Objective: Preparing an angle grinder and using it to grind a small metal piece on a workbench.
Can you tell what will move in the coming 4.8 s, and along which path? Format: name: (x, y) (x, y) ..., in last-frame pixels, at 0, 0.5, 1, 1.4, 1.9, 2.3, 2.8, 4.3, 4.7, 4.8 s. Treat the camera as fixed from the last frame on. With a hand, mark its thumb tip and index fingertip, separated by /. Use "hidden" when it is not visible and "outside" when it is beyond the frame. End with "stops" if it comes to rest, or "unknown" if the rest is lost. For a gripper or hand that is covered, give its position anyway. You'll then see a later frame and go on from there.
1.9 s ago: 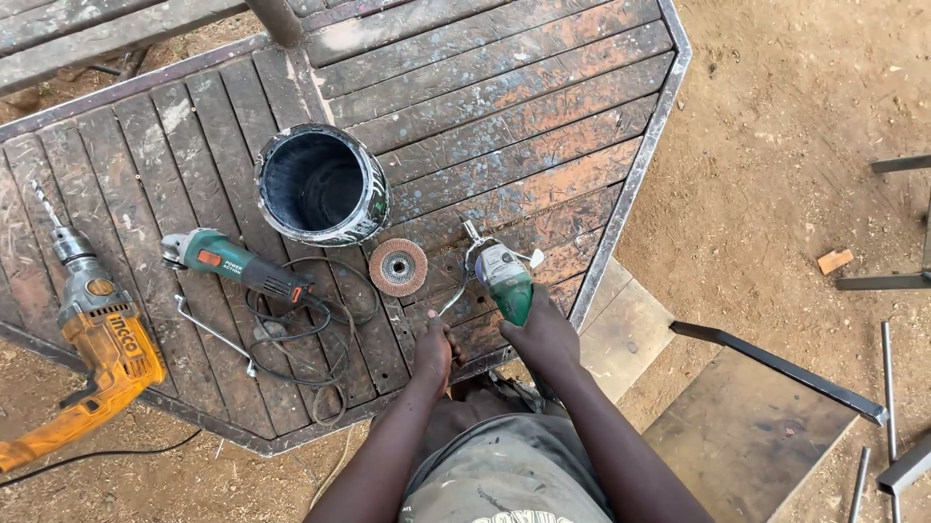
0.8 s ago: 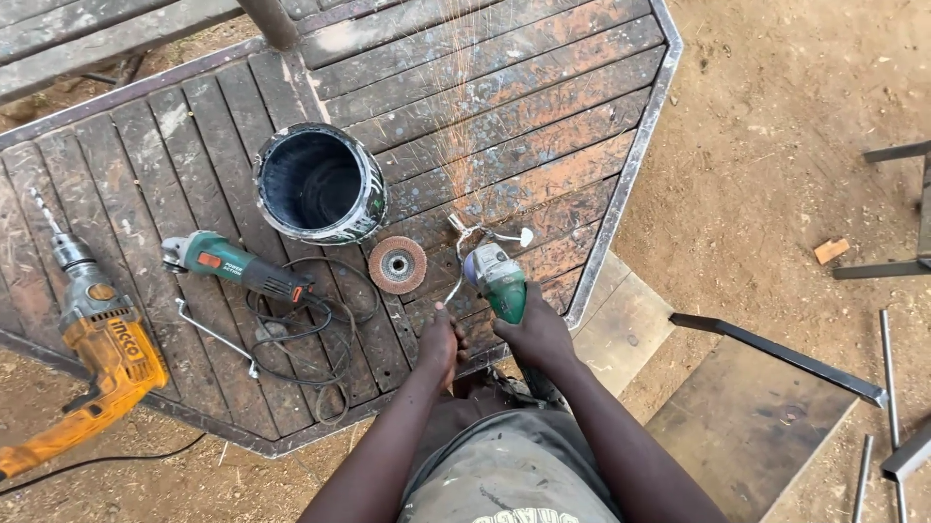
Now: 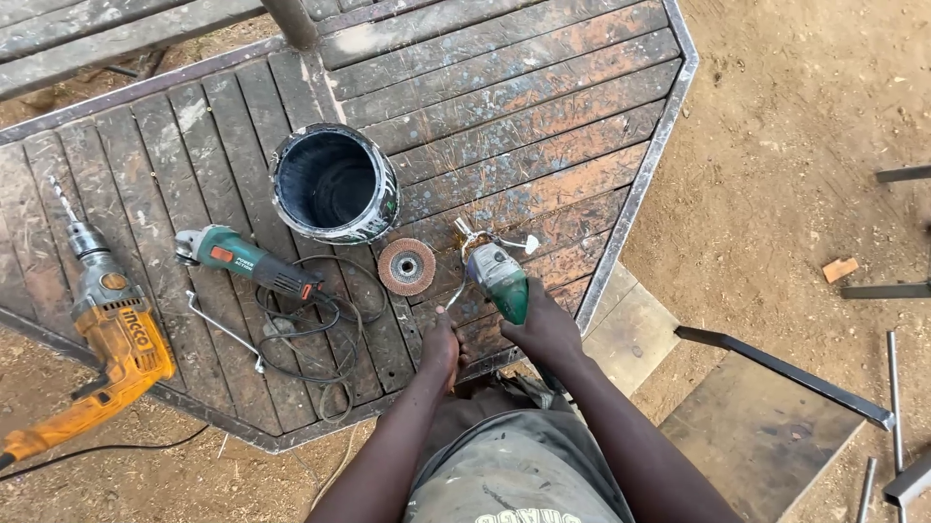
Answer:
green angle grinder with purple disc: (511, 298) (517, 295) (518, 296) (520, 295) (528, 298) (518, 300) (517, 299) (556, 314) (562, 319) (566, 320)
curved metal bracket: (465, 259) (467, 262) (467, 270) (469, 268) (469, 256) (466, 269) (466, 277) (470, 255) (450, 276) (452, 277)
left hand: (439, 310)/(458, 323) (429, 290)/(449, 305) (433, 288)/(449, 309) (436, 290)/(453, 312) (419, 292)/(440, 308) (429, 306)/(450, 316) (431, 306)/(454, 317) (397, 316)/(422, 318) (378, 337)/(385, 339) (373, 327)/(383, 334)
right hand: (499, 327)/(531, 283) (500, 320)/(534, 281) (505, 327)/(531, 281) (505, 319)/(534, 278) (507, 321)/(542, 282) (503, 327)/(537, 283) (506, 324)/(534, 277) (528, 326)/(549, 309) (540, 326)/(559, 310) (544, 325)/(562, 311)

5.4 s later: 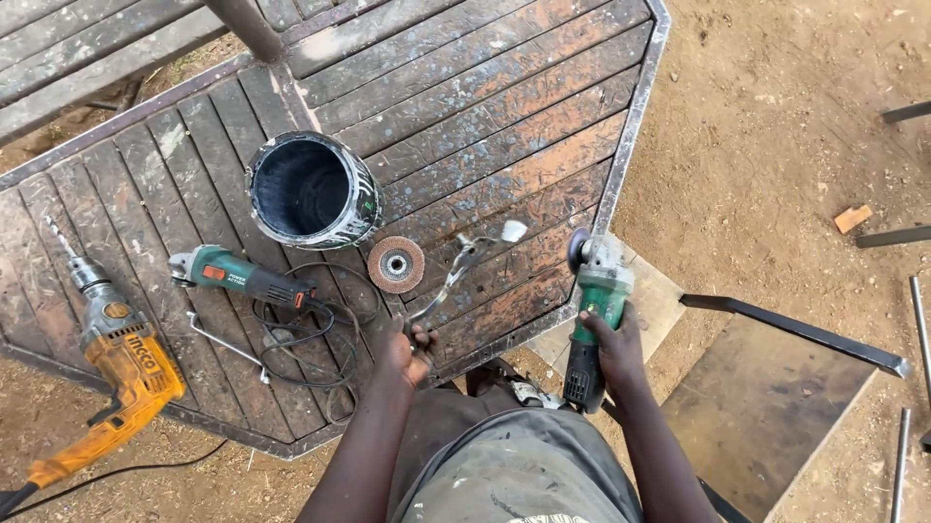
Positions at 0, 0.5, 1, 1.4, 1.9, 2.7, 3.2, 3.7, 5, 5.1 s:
green angle grinder with purple disc: (598, 311) (599, 321) (580, 321) (573, 324) (558, 317) (554, 325) (519, 320) (505, 309) (486, 293) (486, 288)
curved metal bracket: (460, 263) (441, 269) (435, 265) (465, 268) (479, 262) (474, 276) (471, 282) (461, 287) (449, 296) (449, 294)
left hand: (395, 319)/(409, 327) (437, 338)/(436, 344) (445, 325)/(434, 349) (475, 341)/(462, 329) (487, 309)/(473, 326) (481, 358)/(463, 362) (461, 364)/(454, 352) (446, 358)/(448, 344) (425, 353)/(429, 345) (423, 356)/(426, 348)
right hand: (576, 313)/(599, 306) (579, 326)/(601, 316) (556, 328)/(579, 314) (554, 332)/(577, 314) (531, 333)/(568, 297) (532, 347)/(567, 308) (508, 346)/(534, 300) (500, 340)/(517, 287) (487, 329)/(495, 270) (487, 324)/(497, 266)

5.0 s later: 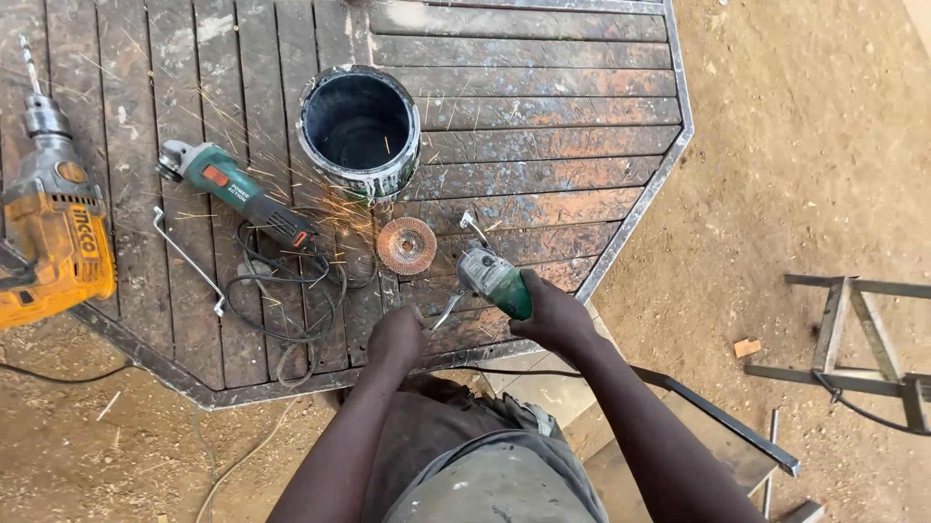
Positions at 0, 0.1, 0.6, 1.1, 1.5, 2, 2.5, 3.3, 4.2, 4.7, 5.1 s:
green angle grinder with purple disc: (511, 295) (512, 291) (501, 289) (504, 280) (539, 324) (567, 340) (566, 330) (583, 338) (588, 341) (593, 328) (599, 338)
curved metal bracket: (460, 289) (461, 287) (456, 299) (456, 287) (482, 260) (521, 266) (521, 281) (536, 294) (529, 304) (525, 271) (522, 268)
left hand: (417, 337)/(422, 331) (416, 338)/(418, 333) (424, 338)/(415, 331) (425, 319)/(415, 317) (448, 279)/(435, 283) (481, 274)/(470, 269) (493, 288)/(488, 276) (505, 303)/(513, 300) (505, 313)/(506, 317) (483, 255)/(472, 254) (476, 250)/(465, 256)
right hand: (503, 328)/(523, 277) (504, 324)/(526, 275) (504, 326)/(506, 271) (495, 316)/(514, 266) (515, 340)/(550, 307) (544, 346)/(579, 327) (541, 339)/(576, 316) (564, 350)/(591, 325) (571, 357)/(593, 326) (573, 341)/(597, 315) (580, 345)/(600, 328)

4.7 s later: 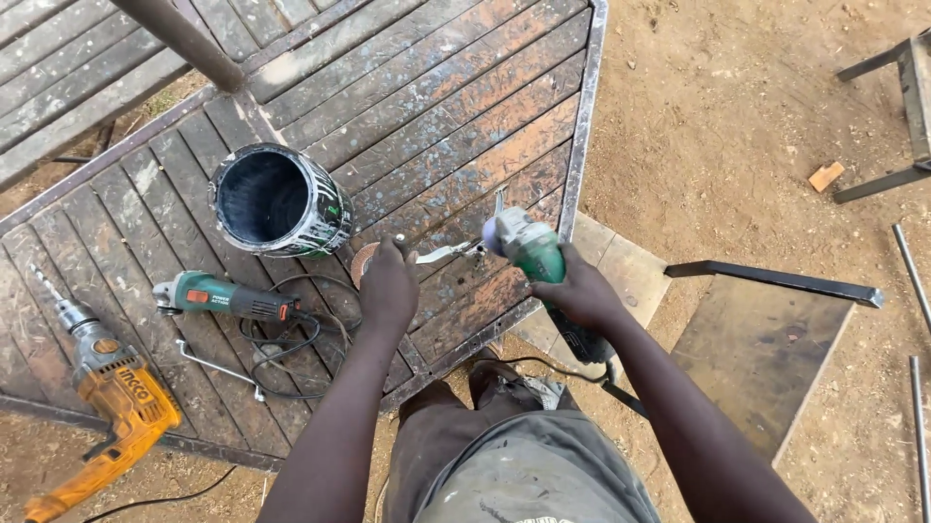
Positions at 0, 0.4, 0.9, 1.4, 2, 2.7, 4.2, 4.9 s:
green angle grinder with purple disc: (545, 269) (559, 274) (541, 274) (538, 265) (523, 264) (528, 259) (532, 262) (542, 272)
curved metal bracket: (460, 248) (456, 247) (465, 244) (466, 246) (454, 249) (457, 247) (464, 264) (472, 266)
left hand: (412, 255)/(404, 258) (402, 254)/(396, 264) (419, 251)/(400, 240) (422, 249)/(415, 248) (426, 249)/(421, 248) (431, 246)/(424, 241) (442, 273)/(439, 271) (451, 275)/(450, 267)
right hand: (525, 293)/(552, 252) (535, 292)/(562, 263) (517, 296)/(549, 261) (513, 285)/(543, 252) (504, 291)/(529, 245) (508, 290)/(534, 241) (510, 285)/(538, 258) (524, 293)/(549, 266)

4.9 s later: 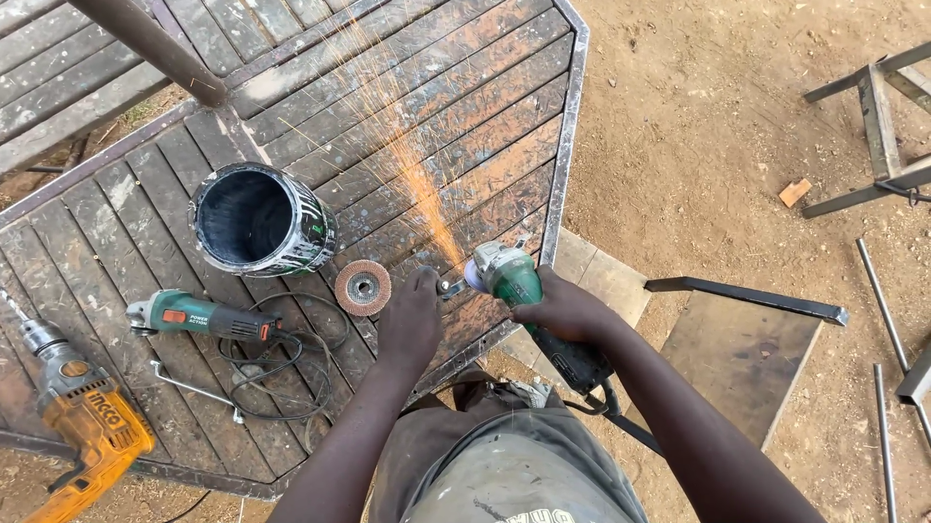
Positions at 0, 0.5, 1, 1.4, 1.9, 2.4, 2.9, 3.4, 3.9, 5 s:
green angle grinder with purple disc: (525, 295) (530, 300) (513, 300) (503, 300) (499, 298) (501, 284) (527, 296) (538, 286) (530, 282) (502, 261)
curved metal bracket: (457, 288) (456, 286) (441, 285) (437, 273) (436, 264) (438, 262) (439, 263) (466, 254) (468, 238) (448, 232)
left hand: (436, 297)/(435, 289) (433, 296)/(437, 291) (421, 297)/(418, 296) (408, 284)/(401, 286) (407, 270)/(379, 259) (413, 264)/(394, 254) (385, 282)/(374, 281) (429, 261)/(419, 258) (432, 229)/(432, 211) (422, 222)/(426, 201)
right hand: (508, 317)/(532, 289) (512, 323)/(535, 288) (496, 324)/(520, 283) (486, 328)/(511, 281) (482, 324)/(509, 281) (488, 316)/(512, 268) (503, 315)/(536, 281) (515, 305)/(550, 270) (517, 308)/(542, 267) (497, 291)/(514, 246)

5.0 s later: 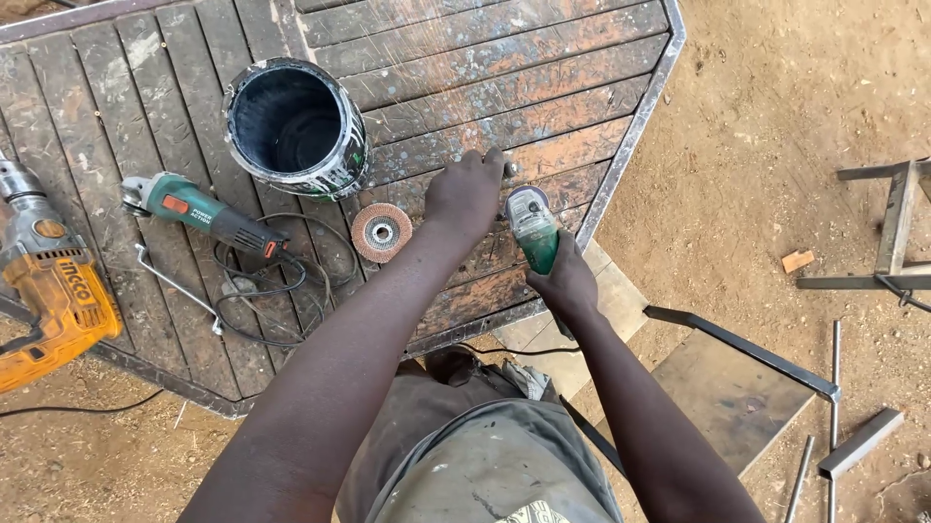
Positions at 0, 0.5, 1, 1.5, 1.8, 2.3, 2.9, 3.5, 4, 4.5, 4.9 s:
green angle grinder with purple disc: (541, 248) (544, 255) (536, 273) (541, 242) (541, 226) (536, 254) (557, 301) (556, 299) (515, 263) stops
curved metal bracket: (503, 203) (500, 211) (499, 212) (512, 180) (513, 183) (497, 210) (497, 220) (437, 235) (440, 230) stops
left hand: (482, 184)/(491, 164) (478, 180)/(487, 158) (476, 173)/(483, 154) (485, 188)/(493, 176) (489, 188)/(497, 177) (478, 173)/(487, 159) (476, 217)/(480, 211) (383, 270)/(366, 260) (407, 242)/(390, 230) (422, 235)/(402, 213) (426, 237)/(407, 215)
right hand: (528, 277)/(557, 236) (530, 282)/(561, 243) (517, 298)/(550, 262) (534, 275)/(558, 234) (538, 262)/(557, 212) (522, 282)/(552, 247) (531, 317)/(571, 290) (528, 316)/(571, 286) (499, 293)/(531, 254) stops

